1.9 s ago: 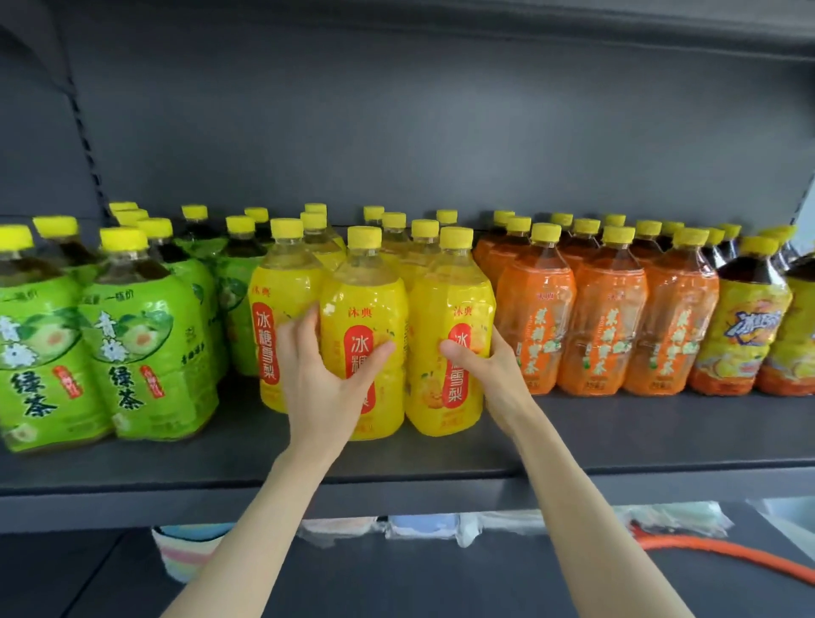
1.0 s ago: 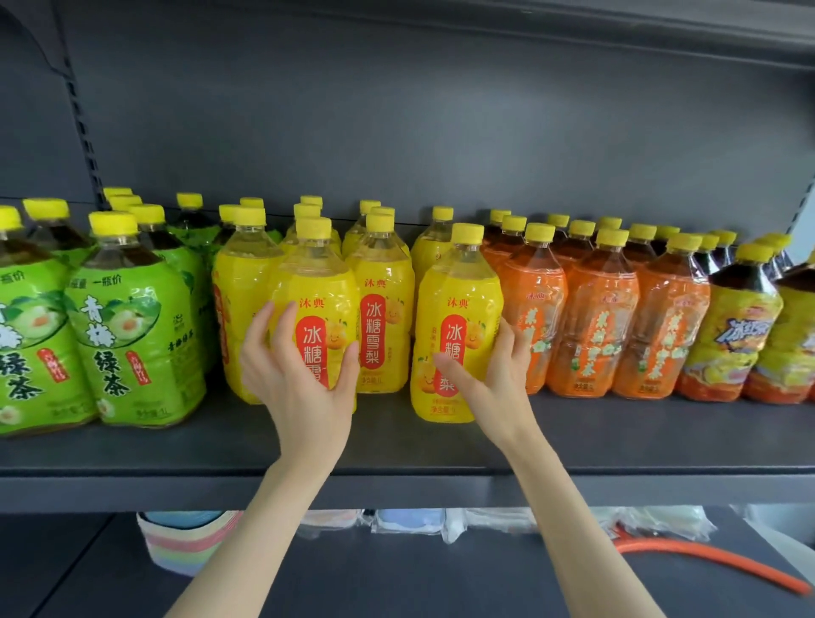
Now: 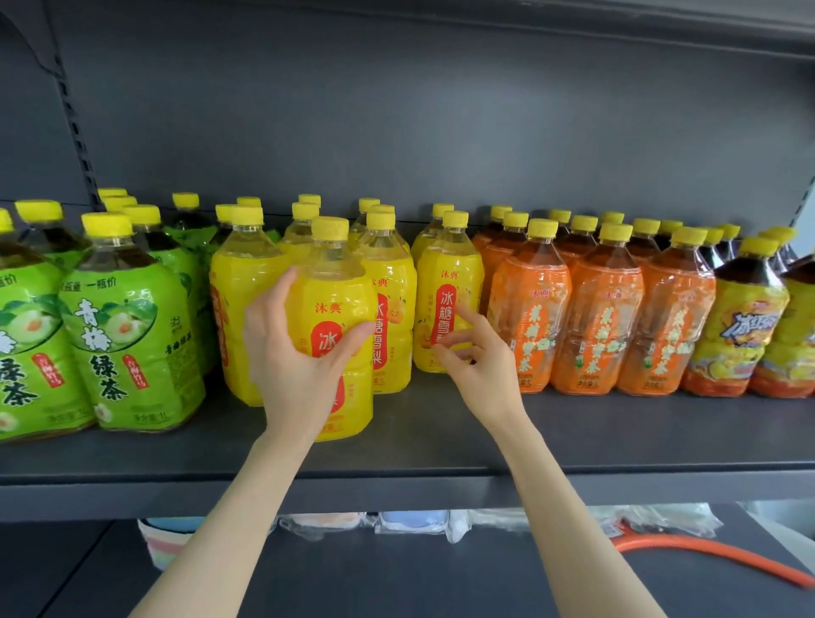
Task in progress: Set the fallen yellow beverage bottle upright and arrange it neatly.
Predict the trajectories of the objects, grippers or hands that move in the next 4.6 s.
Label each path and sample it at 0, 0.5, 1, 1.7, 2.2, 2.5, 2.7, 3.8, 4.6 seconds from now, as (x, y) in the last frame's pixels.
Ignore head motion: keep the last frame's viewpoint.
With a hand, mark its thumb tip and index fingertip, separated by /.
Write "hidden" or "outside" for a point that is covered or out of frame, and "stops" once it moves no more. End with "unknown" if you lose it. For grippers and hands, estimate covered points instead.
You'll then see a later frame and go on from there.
yellow pear drink bottle: (331, 335) (462, 329) (460, 313) (457, 311) (434, 309) stops
yellow pear drink bottle: (386, 306) (386, 306) (386, 306) (385, 305) (372, 319) (390, 332) (411, 342) (472, 338) (471, 336)
left hand: (366, 315)/(291, 264) (463, 318)/(429, 260) (462, 311)/(429, 267) (408, 303)/(344, 263) (385, 317)/(345, 280) (364, 330)/(354, 291) (357, 324)/(374, 309) (394, 314)/(371, 229) (395, 309)/(355, 229)
right hand: (431, 344)/(453, 298) (460, 381)/(489, 325) (462, 357)/(492, 315) (451, 353)/(477, 313) (415, 364)/(443, 319) (381, 385)/(420, 314) (397, 387)/(446, 314) (460, 381)/(507, 318) (460, 383)/(507, 317)

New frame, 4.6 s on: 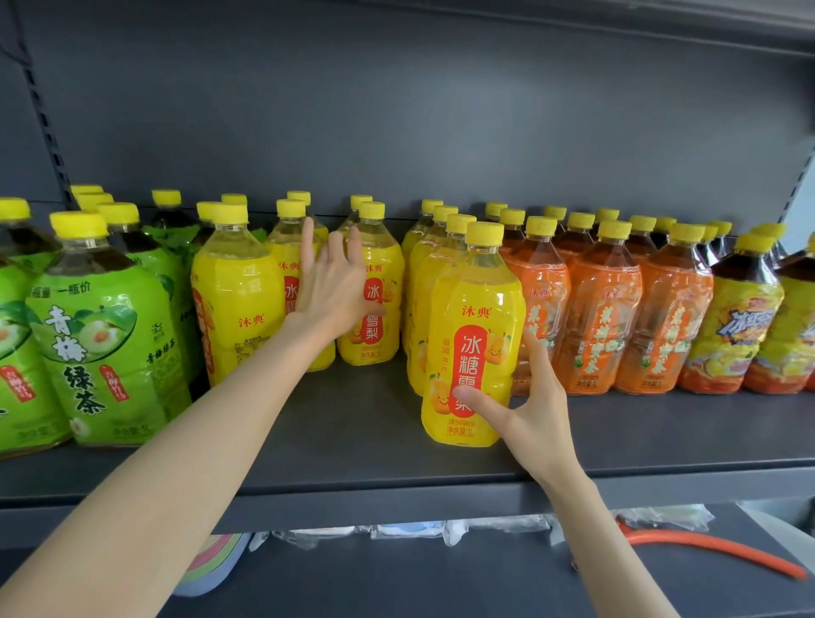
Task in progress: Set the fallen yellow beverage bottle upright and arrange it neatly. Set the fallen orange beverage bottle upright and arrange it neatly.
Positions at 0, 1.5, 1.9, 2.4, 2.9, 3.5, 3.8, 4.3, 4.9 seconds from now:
yellow pear drink bottle: (472, 340) (351, 314) (353, 308) (319, 305) stops
yellow pear drink bottle: (239, 303) (239, 303) (239, 303) (239, 303) (254, 315) (296, 314) (291, 311) (287, 308) (280, 308)
left hand: (390, 310)/(347, 228) (351, 306)/(337, 269) (356, 298)/(333, 265) (297, 325)/(274, 307) (209, 315)/(206, 294) (262, 310)/(259, 297) (251, 290)/(269, 282) (234, 283)/(261, 281) (227, 282)/(249, 283)
right hand: (462, 389)/(508, 319) (352, 350)/(411, 311) (364, 343)/(416, 301) (348, 344)/(376, 317) (260, 367)/(292, 311) (291, 351)/(339, 302) (279, 347)/(324, 307) (253, 341)/(299, 299) (252, 342)/(294, 302)

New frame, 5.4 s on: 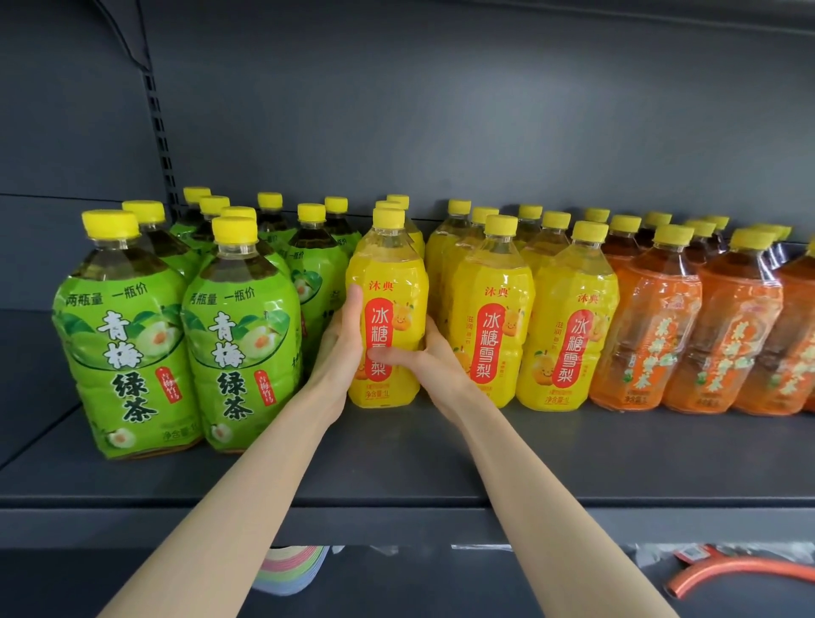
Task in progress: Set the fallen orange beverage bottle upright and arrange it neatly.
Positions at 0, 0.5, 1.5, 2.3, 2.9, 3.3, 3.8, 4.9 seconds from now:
yellow pear drink bottle: (386, 313) (387, 316) (517, 355) (520, 350) (517, 349) (518, 349) (518, 349) (412, 315)
yellow pear drink bottle: (369, 238) (369, 238) (394, 296) (406, 292) (405, 290) (409, 289) (410, 289) (394, 252)
left hand: (356, 285)/(366, 293) (363, 290)/(368, 293) (410, 305)/(348, 264) (405, 308)/(375, 280) (399, 286)/(380, 280) (403, 287)/(387, 281) (407, 287)/(385, 271) (429, 308)/(379, 269)
right hand: (362, 349)/(394, 305) (365, 352)/(410, 306) (498, 403)/(531, 340) (503, 399)/(531, 341) (501, 397)/(529, 341) (501, 398)/(530, 338) (504, 399)/(529, 340) (463, 363)/(521, 289)

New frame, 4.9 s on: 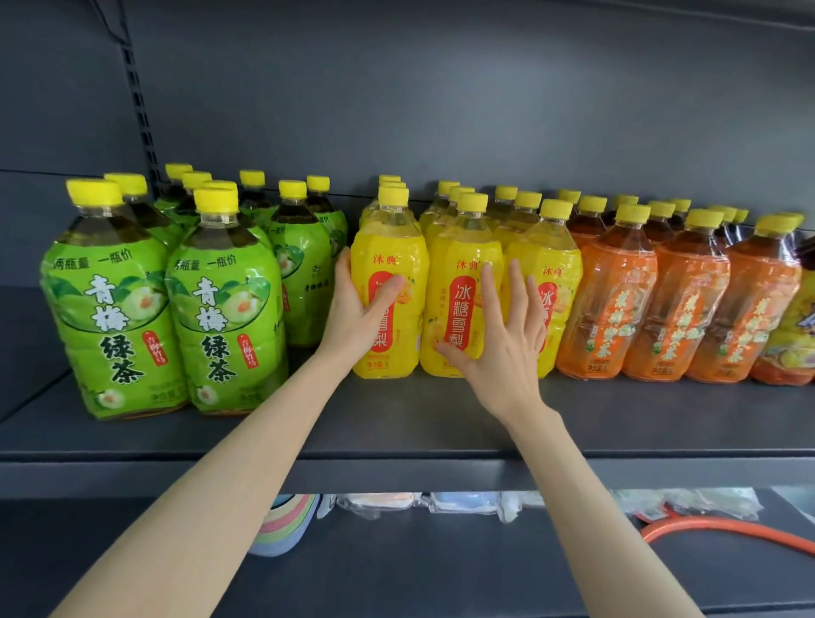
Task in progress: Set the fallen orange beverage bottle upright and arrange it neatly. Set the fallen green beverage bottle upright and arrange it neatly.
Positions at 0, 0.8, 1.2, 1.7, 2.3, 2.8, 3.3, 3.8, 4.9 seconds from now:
green plum tea bottle: (225, 308) (225, 308) (225, 308) (225, 308) (225, 308) (261, 309) (298, 304) stops
green plum tea bottle: (146, 223) (146, 223) (146, 223) (146, 223) (146, 223) (146, 223) (146, 223) (169, 275) (191, 261)
left hand: (404, 280)/(358, 244) (418, 305)/(359, 245) (418, 305)/(356, 244) (369, 324)/(353, 304) (116, 352)/(66, 326) (124, 340)/(115, 297) (81, 331)/(102, 301) (86, 274)/(126, 257) (130, 279)/(134, 247)
right hand: (436, 332)/(489, 262) (444, 349)/(482, 268) (443, 354)/(481, 271) (446, 327)/(453, 310) (200, 341)/(282, 304) (222, 338)/(306, 301) (128, 341)/(183, 312) (104, 322)/(154, 301) (63, 310)/(182, 297)

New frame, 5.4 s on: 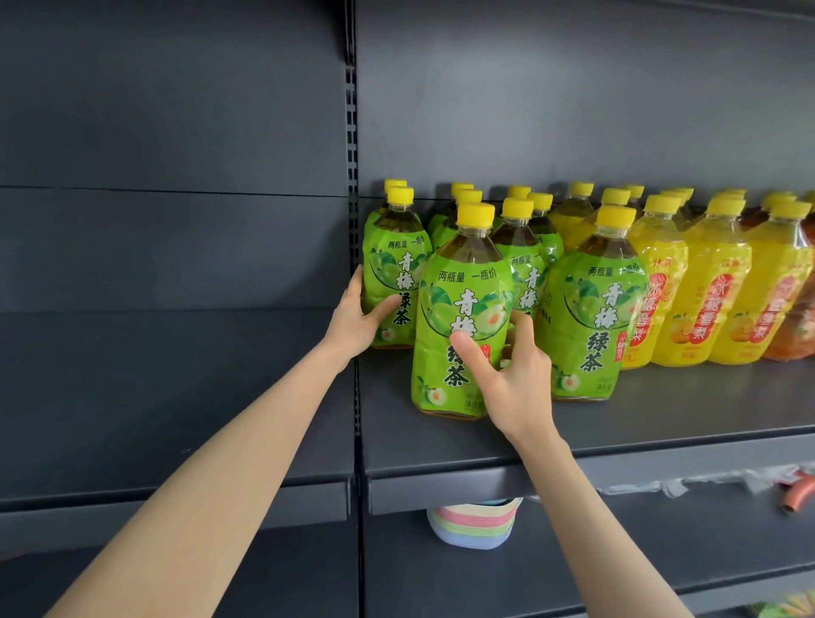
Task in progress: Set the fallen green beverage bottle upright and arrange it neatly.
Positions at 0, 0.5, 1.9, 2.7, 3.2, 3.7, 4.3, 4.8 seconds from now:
green plum tea bottle: (462, 317) (407, 302) (409, 294) (420, 295) stops
green plum tea bottle: (595, 310) (595, 310) (595, 310) (588, 309) (589, 308) (560, 301) stops
green plum tea bottle: (396, 273) (382, 229) stops
green plum tea bottle: (520, 270) (520, 270) (520, 270) (520, 270) (512, 297) (506, 303) (503, 296) (502, 294)
left hand: (402, 293)/(371, 262) (379, 257)/(375, 254) (378, 260)/(375, 250) (530, 318)/(483, 284) (531, 307)/(462, 268) (535, 323)/(457, 285) (523, 315)/(458, 278) (513, 315)/(472, 270)
right hand: (456, 332)/(490, 310) (403, 317)/(418, 289) (400, 336)/(429, 290) (593, 338)/(635, 294) (607, 339)/(624, 288) (568, 327)/(593, 288) (570, 322)/(599, 285) (563, 321)/(608, 268)

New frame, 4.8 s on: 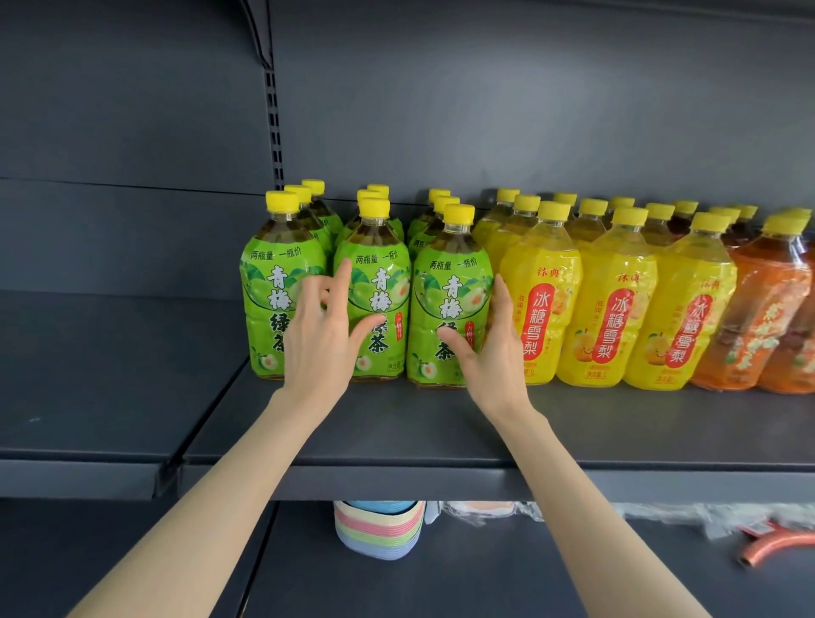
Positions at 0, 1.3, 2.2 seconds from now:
left hand: (381, 317)/(342, 268) (388, 228)/(340, 185) (388, 246)/(352, 207)
right hand: (440, 327)/(496, 275) (434, 282)/(453, 259) (431, 276)/(457, 258)

